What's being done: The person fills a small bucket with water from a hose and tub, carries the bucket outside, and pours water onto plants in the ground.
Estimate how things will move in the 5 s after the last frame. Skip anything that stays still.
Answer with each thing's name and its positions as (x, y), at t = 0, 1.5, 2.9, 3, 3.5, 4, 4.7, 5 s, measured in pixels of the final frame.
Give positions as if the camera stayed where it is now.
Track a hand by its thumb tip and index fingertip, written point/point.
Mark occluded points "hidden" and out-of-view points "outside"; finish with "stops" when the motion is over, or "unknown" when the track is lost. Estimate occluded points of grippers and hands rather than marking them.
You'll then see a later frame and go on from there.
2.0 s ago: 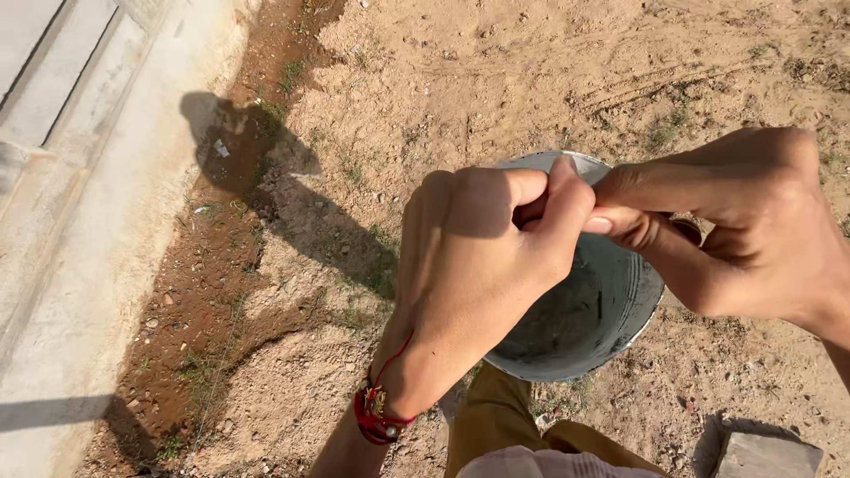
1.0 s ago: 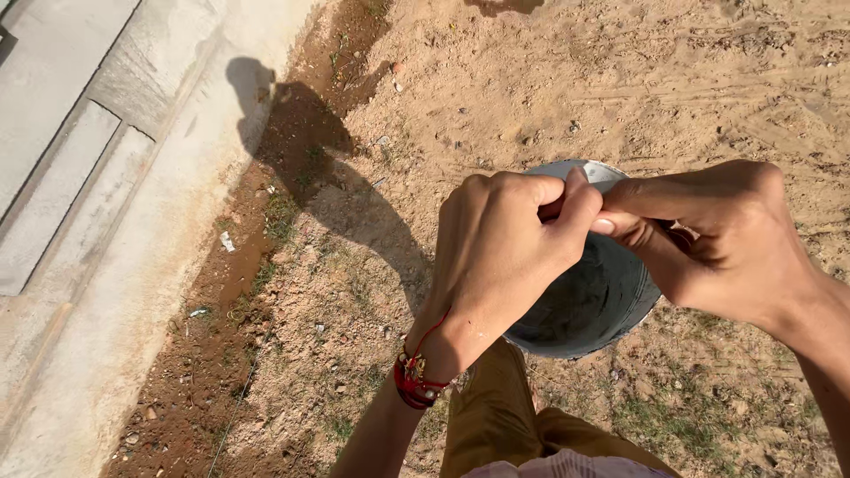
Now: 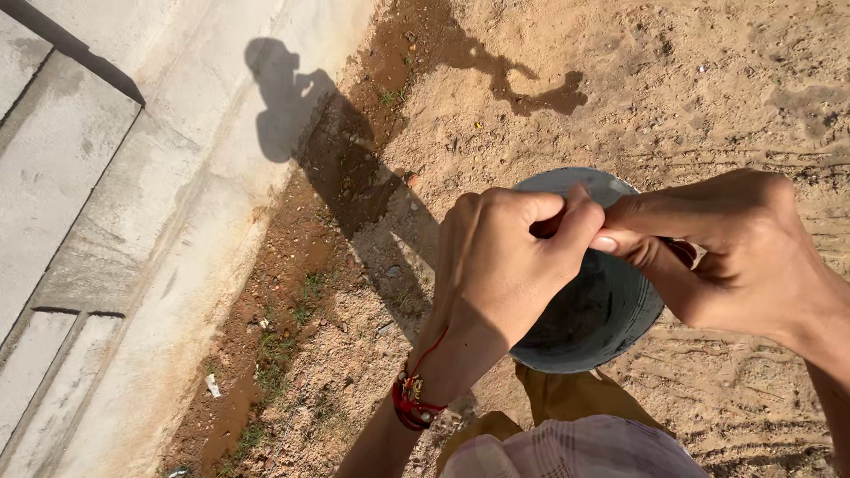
white plastic bucket with wire handle: (582, 274) outside outside outside outside outside outside outside
left hand: (590, 197)/(566, 242) outside outside outside outside outside outside outside
right hand: (651, 234)/(616, 230) outside outside outside outside outside outside outside

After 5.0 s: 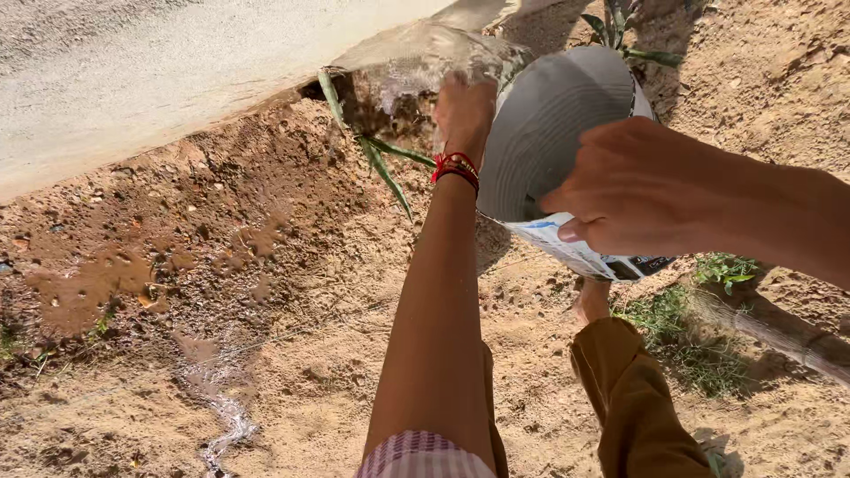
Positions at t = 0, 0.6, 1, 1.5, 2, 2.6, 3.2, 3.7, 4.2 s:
white plastic bucket with wire handle: (568, 162) (766, 116) (712, 190) (714, 157) outside outside outside outside outside
left hand: (488, 86)/(470, 79) (643, 14)/(631, 7) (552, 103)/(550, 99) (479, 129)/(462, 129) (726, 5)/outside outside (658, 66)/(647, 24) outside outside
right hand: (553, 233)/(546, 210) (834, 219)/(799, 203) (780, 255)/(763, 260) (699, 233)/(717, 218) outside outside outside outside outside

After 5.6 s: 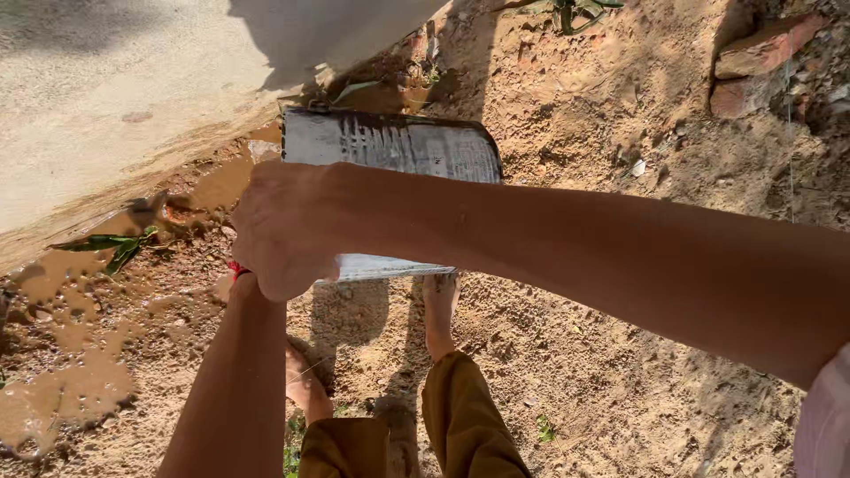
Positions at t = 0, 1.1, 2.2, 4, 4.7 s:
white plastic bucket with wire handle: (392, 186) (669, 87) hidden hidden hidden
left hand: (316, 139)/(330, 149) (502, 109)/(475, 75) unknown
right hand: (296, 203)/(294, 185) (529, 174)/(535, 162) unknown

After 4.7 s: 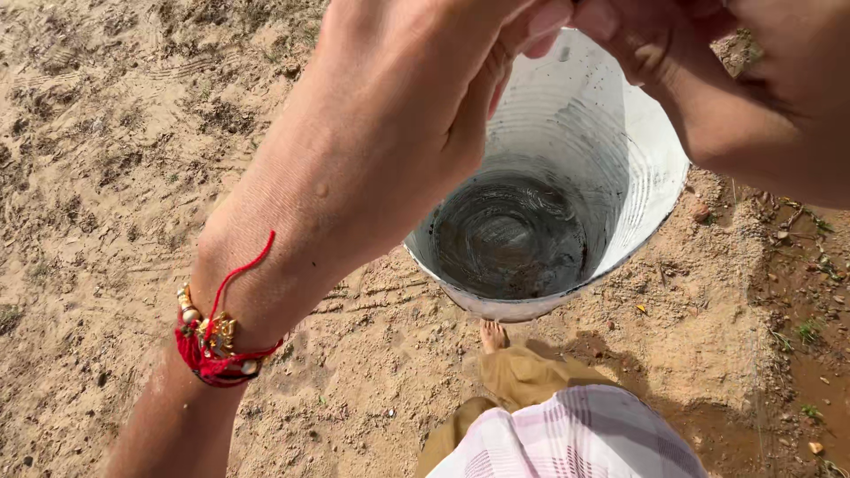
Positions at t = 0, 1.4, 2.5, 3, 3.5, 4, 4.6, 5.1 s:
white plastic bucket with wire handle: (542, 179) outside outside outside outside outside outside outside
left hand: (477, 18)/(515, 25) outside outside outside outside outside outside outside
right hand: (622, 25)/(570, 8) outside outside outside outside outside outside outside

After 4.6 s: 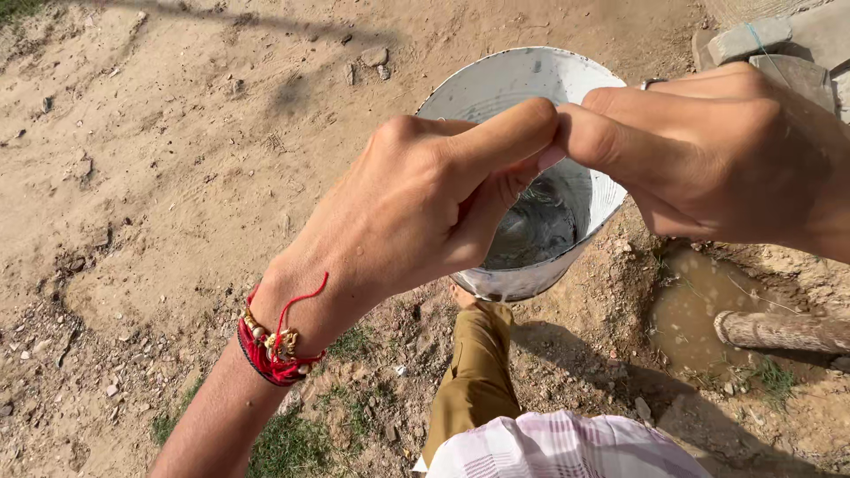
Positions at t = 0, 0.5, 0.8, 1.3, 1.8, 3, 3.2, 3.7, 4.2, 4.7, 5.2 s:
white plastic bucket with wire handle: (525, 175) outside outside outside outside outside outside outside outside outside outside
left hand: (511, 169)/(534, 160) outside outside outside outside outside outside outside outside outside outside
right hand: (595, 164)/(566, 140) outside outside outside outside outside outside outside outside outside outside

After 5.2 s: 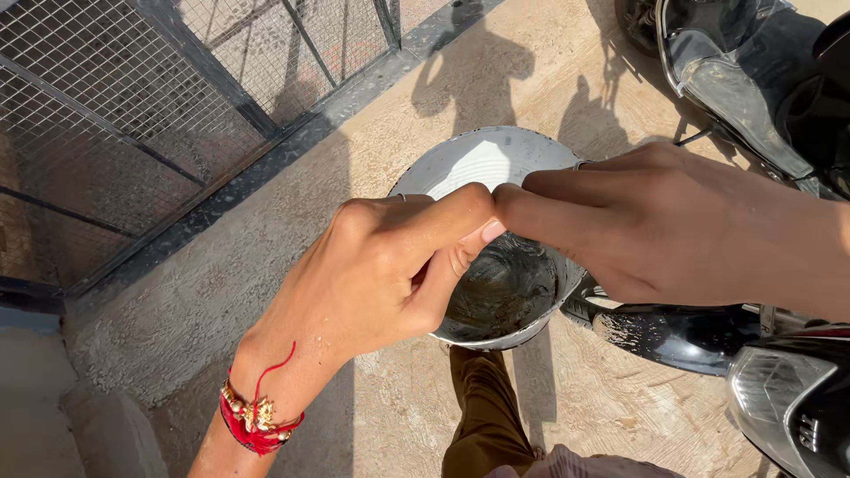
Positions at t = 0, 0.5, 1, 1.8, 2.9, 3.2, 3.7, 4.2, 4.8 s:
white plastic bucket with wire handle: (489, 239) outside outside outside outside outside outside outside outside
left hand: (472, 230)/(476, 219) outside outside outside outside outside outside outside outside
right hand: (572, 231)/(509, 203) outside outside outside outside outside outside outside outside

